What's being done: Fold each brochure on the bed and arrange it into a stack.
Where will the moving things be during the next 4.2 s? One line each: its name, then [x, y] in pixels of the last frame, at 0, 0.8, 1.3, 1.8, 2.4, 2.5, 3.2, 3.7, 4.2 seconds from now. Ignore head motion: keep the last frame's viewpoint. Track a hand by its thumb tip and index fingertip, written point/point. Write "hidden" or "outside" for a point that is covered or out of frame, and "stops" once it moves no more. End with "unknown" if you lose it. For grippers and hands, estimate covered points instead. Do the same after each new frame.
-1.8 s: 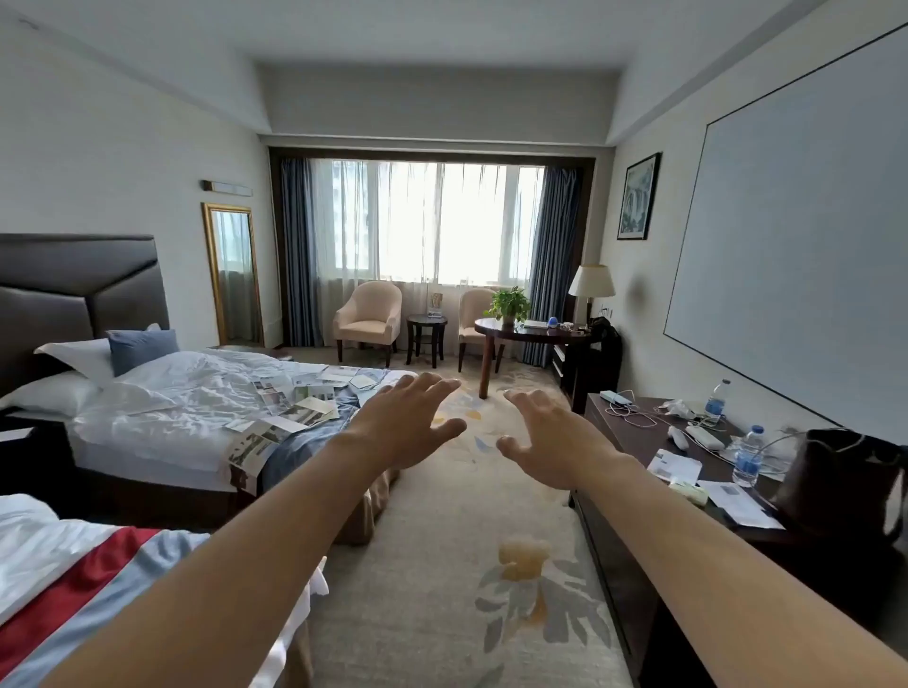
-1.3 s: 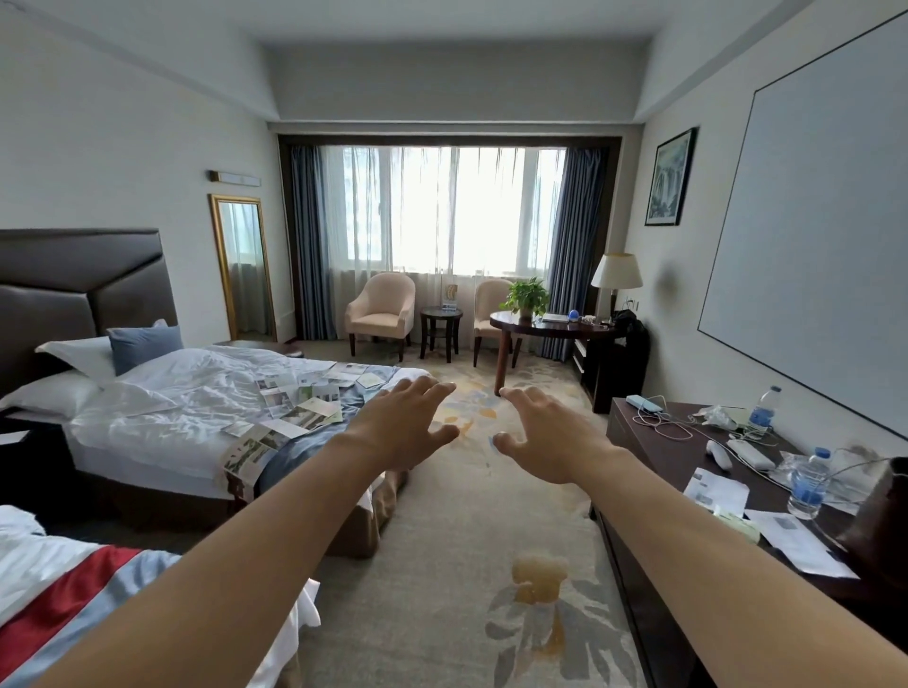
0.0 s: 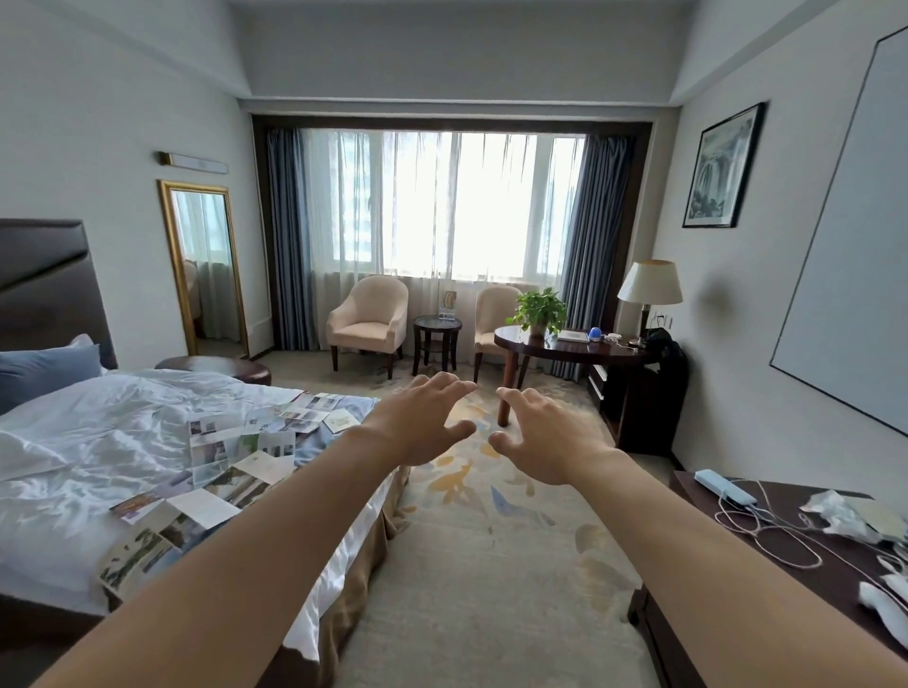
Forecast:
left hand: [474, 424]/[474, 379] [451, 344]/[451, 325] [453, 324]/[453, 311] [445, 303]/[445, 293] [421, 286]/[420, 279] [411, 284]/[409, 277] [307, 305]/[297, 299] [257, 359]/[242, 359] [250, 437]/[236, 442]
right hand: [490, 430]/[500, 382] [466, 347]/[474, 323] [468, 321]/[474, 304] [457, 302]/[461, 288] [428, 287]/[429, 276] [418, 285]/[418, 274] [315, 305]/[306, 297] [272, 366]/[257, 360] [266, 435]/[253, 435]

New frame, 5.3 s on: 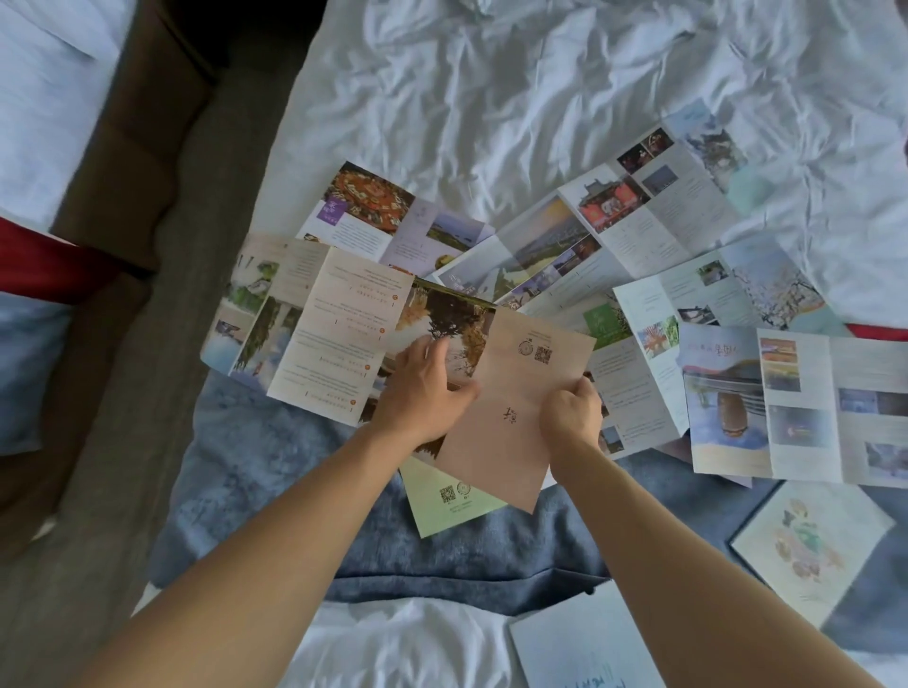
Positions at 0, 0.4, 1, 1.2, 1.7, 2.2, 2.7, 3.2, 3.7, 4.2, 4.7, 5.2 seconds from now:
pink folding brochure: [390, 355] [395, 352] [410, 373] [417, 378] [408, 381] [381, 382] [368, 385] [417, 396] [428, 406] [472, 444] [416, 420] [365, 400]
left hand: [477, 379]/[443, 331] [484, 377]/[444, 329] [512, 382]/[485, 359] [512, 365]/[464, 344] [509, 413]/[507, 409] [448, 429]/[435, 381] [446, 465]/[440, 416] [464, 419]/[409, 362] [454, 432]/[412, 386] [433, 417]/[393, 371] [377, 396]/[368, 391] [371, 403]/[344, 377]
right hand: [567, 408]/[553, 393] [568, 404]/[553, 383] [562, 412]/[545, 395] [573, 401]/[553, 398] [581, 385]/[549, 409] [499, 444]/[527, 419] [504, 452]/[510, 433] [573, 444]/[580, 426] [573, 462]/[574, 434] [632, 445]/[621, 433] [514, 419]/[506, 407] [466, 411]/[469, 405]

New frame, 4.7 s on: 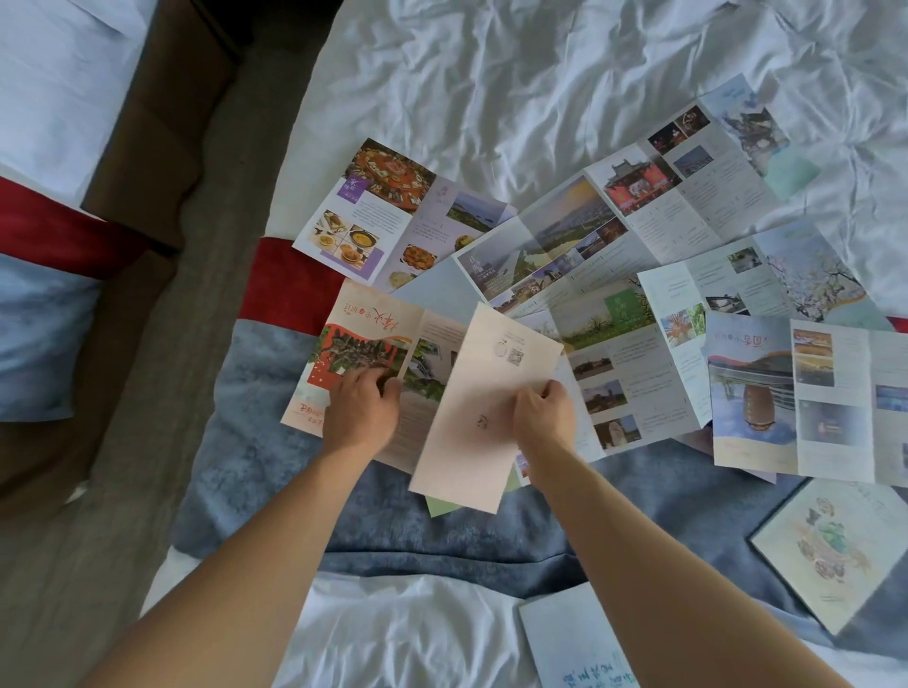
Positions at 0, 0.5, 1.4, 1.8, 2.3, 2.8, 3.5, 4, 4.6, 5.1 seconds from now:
pink folding brochure: [433, 397] [398, 388] [401, 389] [417, 364] [469, 384] [506, 373] [464, 427] [331, 482] [316, 485] [314, 485]
left hand: [394, 376]/[385, 371] [387, 383]/[361, 356] [405, 381]/[362, 343] [402, 367]/[405, 350] [456, 392]/[442, 348] [462, 383]/[470, 366] [410, 427]/[405, 386] [304, 496]/[297, 446] [316, 517]/[311, 451] [303, 504]/[317, 480]
right hand: [531, 404]/[524, 391] [483, 394]/[486, 388] [493, 404]/[476, 385] [500, 376]/[475, 356] [525, 376]/[499, 344] [568, 354]/[548, 362] [518, 461]/[510, 379] [367, 497]/[359, 432] [324, 519]/[326, 450] [337, 507]/[323, 487]

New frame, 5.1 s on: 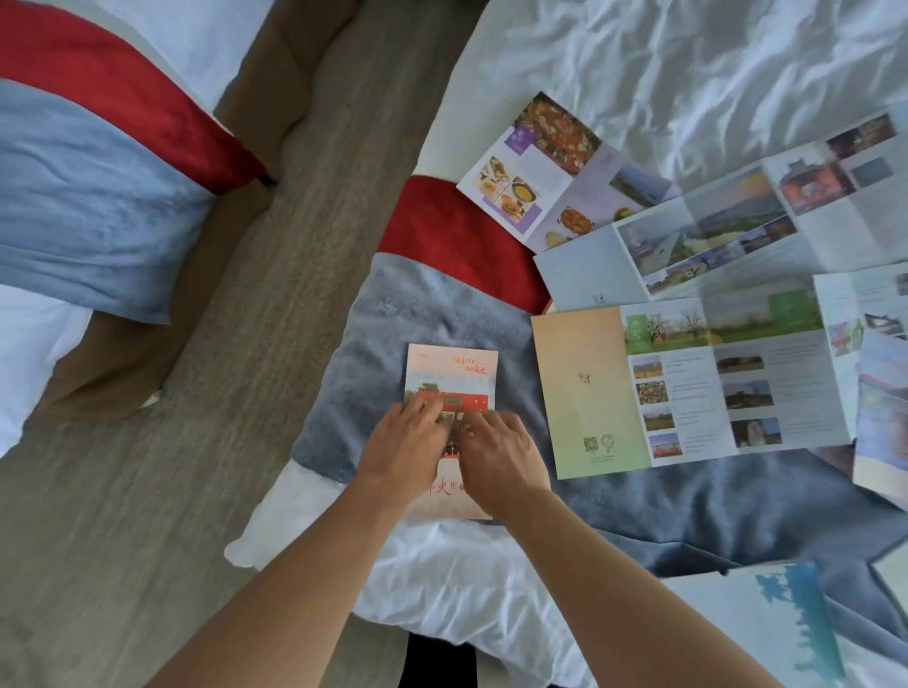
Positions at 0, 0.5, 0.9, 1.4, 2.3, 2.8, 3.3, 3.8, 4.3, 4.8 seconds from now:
light blue brochure with teal silhouette: [759, 617] [759, 617] [759, 617] [759, 617] [844, 671] outside outside outside outside outside
cream booklet with food illustration: [895, 575] [895, 575] [895, 575] [895, 575] [895, 575] [895, 575] [895, 575] [895, 575] [894, 560] [893, 555]
left hand: [437, 442]/[449, 422] [451, 455]/[450, 367] [459, 450]/[456, 380] [624, 475]/[620, 453] [735, 533]/[708, 514] [904, 536]/[878, 418] [906, 547]/[817, 417] outside/[855, 441] outside outside
right hand: [470, 451]/[454, 429] [444, 462]/[458, 381] [469, 461]/[472, 390] [659, 478]/[650, 445] [776, 575]/[746, 568] [875, 512]/[871, 498] [861, 509]/[861, 497] outside/[902, 520] outside outside

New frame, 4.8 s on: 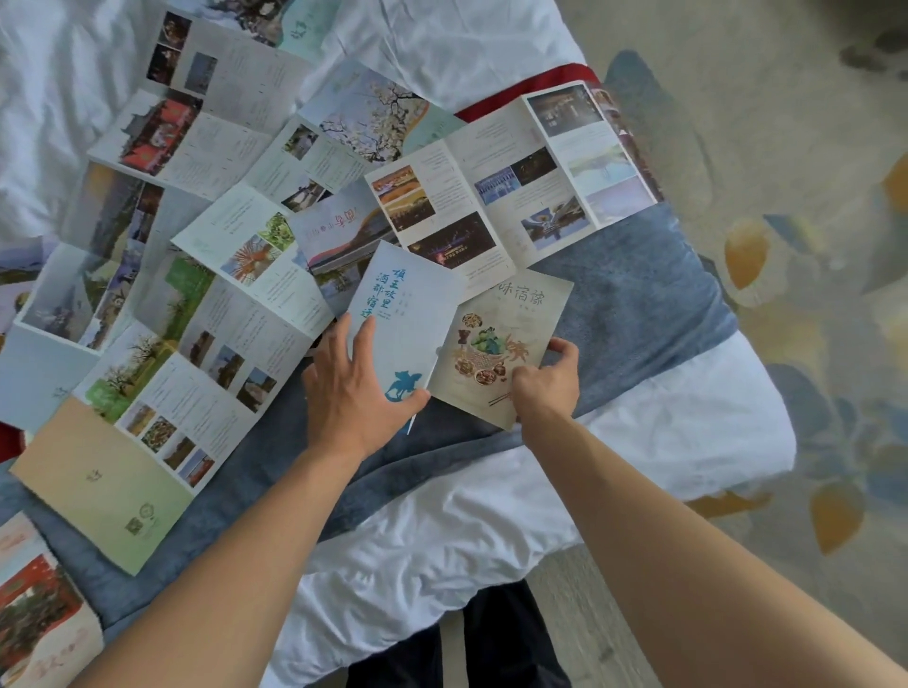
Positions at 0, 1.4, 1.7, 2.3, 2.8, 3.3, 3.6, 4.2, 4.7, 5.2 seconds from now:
light blue brochure with teal silhouette: [400, 329] [380, 329] [391, 341] [391, 368] [361, 391] [176, 472] [63, 571] outside outside [18, 608]
cream booklet with food illustration: [497, 348] [482, 373] [473, 387] [454, 360] [425, 361] [261, 403] [143, 489] [3, 578] outside [19, 556]
left hand: [426, 389]/[367, 323] [407, 385]/[352, 324] [410, 403]/[359, 332] [428, 413]/[365, 349] [345, 411]/[304, 380] [181, 499]/[161, 481] [72, 598]/[40, 592] outside outside [38, 635]/[8, 591]
right hand: [525, 368]/[541, 344] [513, 426]/[529, 383] [504, 435]/[518, 391] [449, 418]/[438, 380] [411, 412]/[420, 372] [279, 453]/[268, 423] [150, 553]/[162, 509] [42, 625]/[57, 590] [39, 638]/[26, 590] [65, 627]/[45, 595]

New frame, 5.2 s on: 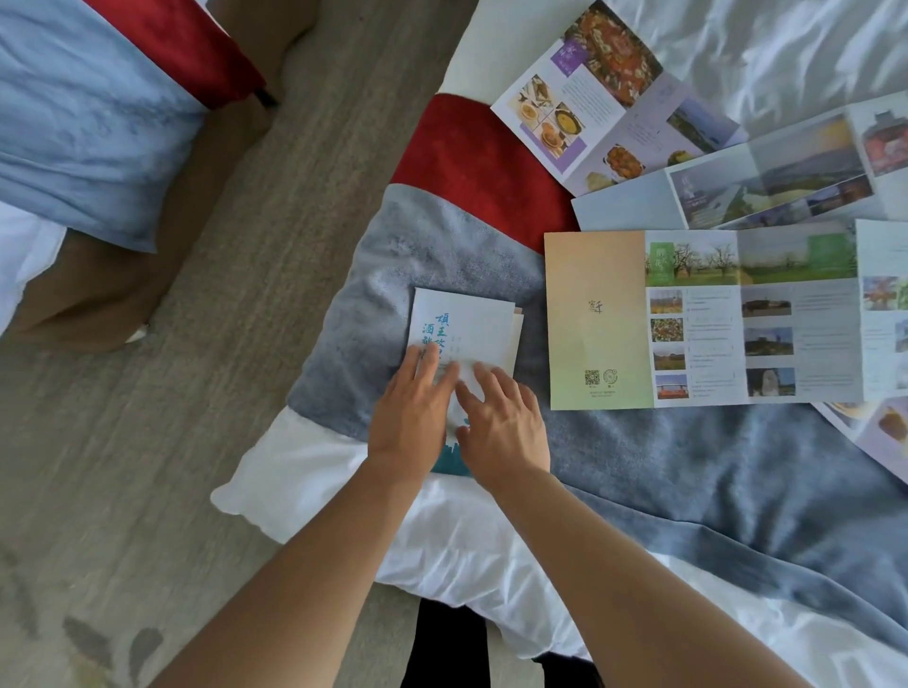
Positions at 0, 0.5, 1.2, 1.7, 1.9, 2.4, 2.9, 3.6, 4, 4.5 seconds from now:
cream booklet with food illustration: [514, 348] [521, 358] [561, 371] stops
orange-green folding brochure: [759, 318] [759, 318] [820, 317] [812, 310] [824, 312] [823, 311] [813, 320] [785, 329] [765, 364] [757, 374]
left hand: [435, 405]/[453, 353] [456, 391]/[459, 362] [599, 345]/[597, 344] [714, 336]/[721, 331] [743, 352]/[749, 348] [773, 321]/[770, 321] [751, 319]/[765, 320] [758, 352]/[777, 344] [785, 376]/[803, 375] [809, 394]/[787, 366]
right hand: [465, 424]/[462, 380] [508, 406]/[503, 374] [704, 416]/[726, 383] [831, 387]/[823, 360] [884, 393]/[879, 366] [875, 350]/[882, 338] [832, 335]/[864, 324] [865, 376]/[874, 351] [882, 410]/[873, 382] [898, 422]/[904, 381]

